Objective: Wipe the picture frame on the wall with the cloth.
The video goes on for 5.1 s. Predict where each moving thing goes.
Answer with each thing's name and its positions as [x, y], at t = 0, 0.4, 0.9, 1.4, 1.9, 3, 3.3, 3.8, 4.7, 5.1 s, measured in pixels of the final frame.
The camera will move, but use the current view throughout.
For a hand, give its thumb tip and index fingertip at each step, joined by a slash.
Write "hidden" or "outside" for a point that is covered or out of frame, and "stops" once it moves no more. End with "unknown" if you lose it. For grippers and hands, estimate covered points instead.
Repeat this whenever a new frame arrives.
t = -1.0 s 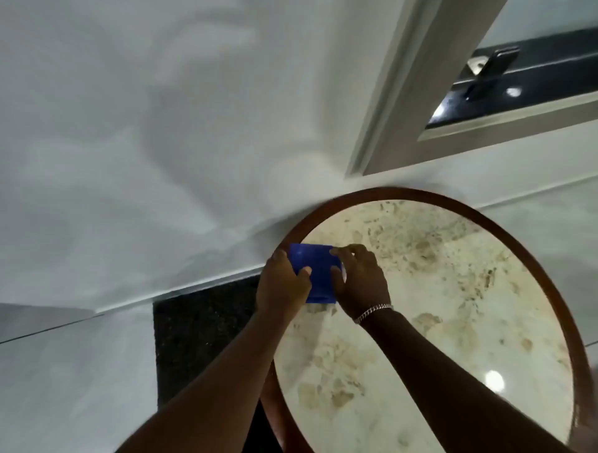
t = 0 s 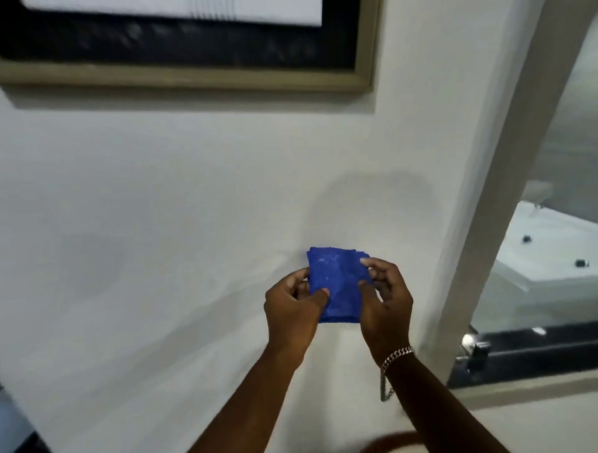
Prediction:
folded blue cloth: [338, 285] [323, 91] [304, 41] [292, 70] [258, 71] [205, 61] [193, 57] [166, 53] [126, 54] [79, 65]
left hand: [325, 290]/[314, 267] [299, 101]/[276, 68] [244, 17]/[240, 10] outside outside outside outside outside outside outside
right hand: [364, 283]/[362, 265] [364, 95]/[359, 67] [282, 61]/[308, 43] [255, 73]/[284, 52] [230, 77]/[248, 52] [169, 60]/[201, 39] [156, 62]/[188, 40] [130, 48]/[162, 32] [83, 56]/[108, 35] [39, 63]/[63, 39]

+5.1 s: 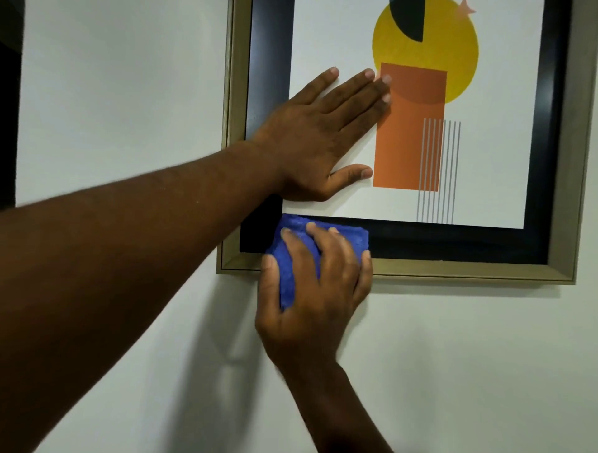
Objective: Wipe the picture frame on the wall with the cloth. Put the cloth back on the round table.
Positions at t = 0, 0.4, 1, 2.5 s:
folded blue cloth: [316, 257] [283, 257] [518, 276] outside
left hand: [370, 165]/[385, 89] [368, 160]/[386, 91] [381, 165]/[378, 106] outside
right hand: [283, 257]/[300, 232] [240, 261]/[253, 231] [490, 279]/[488, 259] outside

